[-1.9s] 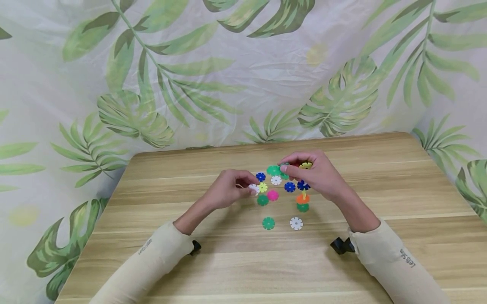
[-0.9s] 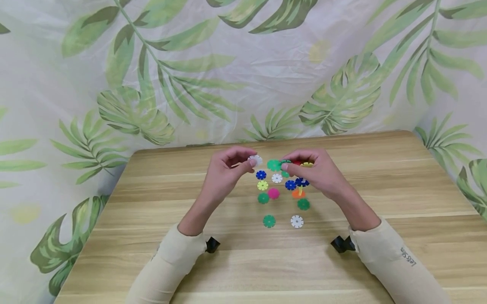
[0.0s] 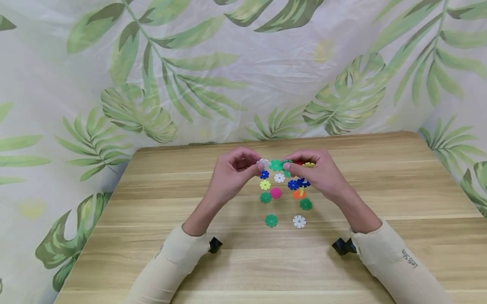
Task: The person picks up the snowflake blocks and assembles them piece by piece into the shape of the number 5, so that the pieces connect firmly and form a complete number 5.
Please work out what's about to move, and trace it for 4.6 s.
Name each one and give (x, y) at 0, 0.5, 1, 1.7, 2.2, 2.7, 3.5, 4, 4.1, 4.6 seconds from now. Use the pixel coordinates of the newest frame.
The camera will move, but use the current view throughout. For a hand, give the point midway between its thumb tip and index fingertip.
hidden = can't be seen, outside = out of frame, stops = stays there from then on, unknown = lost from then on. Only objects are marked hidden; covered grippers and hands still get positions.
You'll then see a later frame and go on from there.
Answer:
multicolored snowflake block assembly: (309, 165) (307, 166) (306, 167) (305, 168) (304, 169) (303, 168) (292, 155) (275, 129) (270, 125) (249, 112)
white snowflake block: (263, 165) (265, 166) (265, 167) (264, 172) (265, 175) (264, 175) (253, 166) (247, 158) (246, 156) (243, 152)
left hand: (253, 165) (254, 167) (255, 167) (258, 170) (259, 177) (257, 176) (247, 167) (240, 158) (238, 156) (233, 151)
right hand: (274, 165) (273, 166) (272, 168) (272, 171) (270, 174) (270, 170) (277, 161) (285, 149) stops

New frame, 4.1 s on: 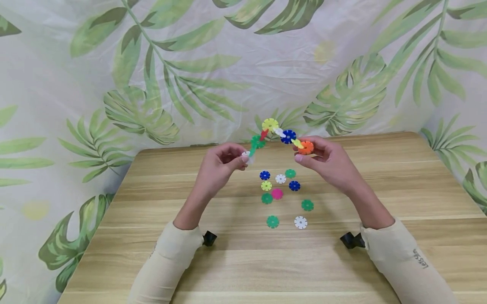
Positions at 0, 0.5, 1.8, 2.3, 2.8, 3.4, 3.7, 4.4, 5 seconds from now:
multicolored snowflake block assembly: (270, 126) (249, 113) (247, 113) (249, 114) (251, 116) (250, 118) (251, 117) (258, 118) (258, 118)
white snowflake block: (247, 157) (243, 152) (247, 153) (251, 155) (256, 157) (260, 159) stops
green snowflake block: (307, 205) (307, 205) (306, 205) (302, 191) (293, 163) (278, 156) (275, 158) stops
left hand: (239, 156) (234, 152) (237, 152) (241, 155) (246, 156) (249, 158) stops
right hand: (286, 150) (288, 153) (296, 206) (292, 191) (283, 161) (270, 157) (267, 158) (269, 160) (269, 163)

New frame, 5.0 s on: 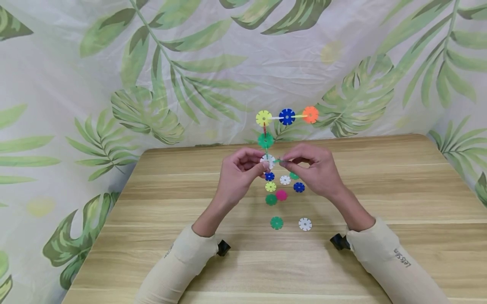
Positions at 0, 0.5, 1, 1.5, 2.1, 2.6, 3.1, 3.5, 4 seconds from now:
multicolored snowflake block assembly: (264, 118) (263, 121) (260, 121) (253, 119) (250, 118) (250, 118) (252, 118) stops
right hand: (274, 164) (273, 166) (272, 164) (274, 161) (285, 161) (288, 181) (287, 188) (287, 187) (288, 180)

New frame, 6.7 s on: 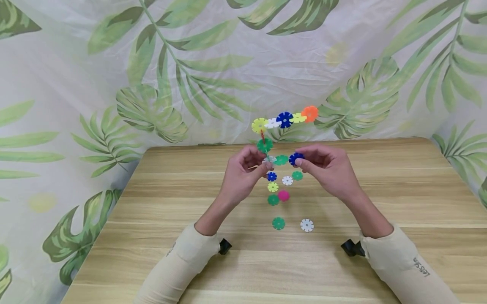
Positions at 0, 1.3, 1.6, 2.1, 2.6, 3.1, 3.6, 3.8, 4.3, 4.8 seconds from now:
multicolored snowflake block assembly: (259, 126) (269, 128) (266, 130) (266, 131) (265, 124) (265, 123) (261, 125) (260, 125) (249, 135) (238, 141)
white snowflake block: (269, 161) (271, 164) (271, 165) (270, 167) (271, 163) (275, 162) (274, 164) (273, 166) (269, 171) (264, 172)
blue snowflake block: (296, 160) (295, 162) (295, 163) (293, 166) (294, 161) (296, 160) (294, 161) (293, 161) (289, 163) (283, 162)
left hand: (259, 163) (263, 165) (263, 166) (264, 167) (264, 164) (255, 155) (264, 160) (268, 160) (272, 167) (268, 162)

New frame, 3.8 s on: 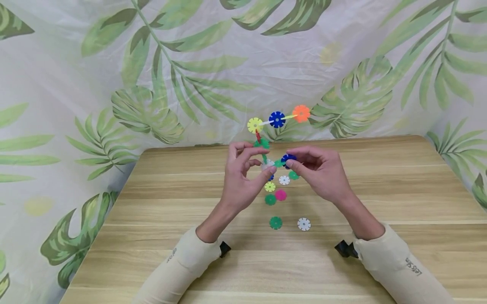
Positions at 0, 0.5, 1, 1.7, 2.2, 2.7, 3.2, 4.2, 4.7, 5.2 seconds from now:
multicolored snowflake block assembly: (255, 125) (245, 135) (233, 141) (222, 135) (220, 132) (223, 131) (225, 132) stops
white snowflake block: (269, 165) (265, 171) (260, 172) (254, 173) hidden hidden hidden (250, 165) stops
blue snowflake block: (288, 160) (284, 163) (278, 161) (266, 157) (264, 156) (265, 157) (266, 159) (268, 158) (268, 155) (269, 155)
white snowflake block: (304, 224) (304, 224) (304, 224) (304, 224) (304, 224) (304, 224) (303, 223) (290, 162) (285, 155) (284, 154)
left hand: (263, 160) (268, 167) (263, 162) (250, 154) (248, 152) (250, 154) (251, 155) (254, 157) (255, 155) (256, 154)
right hand: (279, 160) (276, 161) (274, 161) (274, 167) (284, 188) (288, 217) (291, 222) (282, 161) (275, 155) (277, 158)

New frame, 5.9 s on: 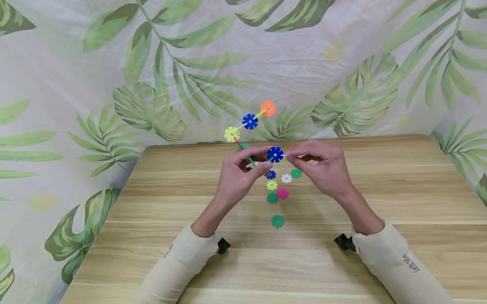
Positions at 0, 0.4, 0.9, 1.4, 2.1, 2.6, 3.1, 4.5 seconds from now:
multicolored snowflake block assembly: (232, 134) (232, 135) (233, 137) (233, 136) (237, 142) (236, 146) (238, 146) (222, 170)
white snowflake block: (256, 165) (257, 165) (258, 165) (259, 165) (269, 165) (272, 167) (271, 172) (266, 188)
blue snowflake block: (275, 155) (276, 156) (278, 158) (277, 155) (284, 150) (286, 149) (281, 154) (267, 167)
white snowflake block: (290, 156) (289, 158) (291, 159) (289, 157) (296, 153) (297, 152) (291, 155) (276, 162)
left hand: (262, 157) (263, 160) (265, 163) (264, 157) (264, 153) (261, 157) (250, 158) (258, 166)

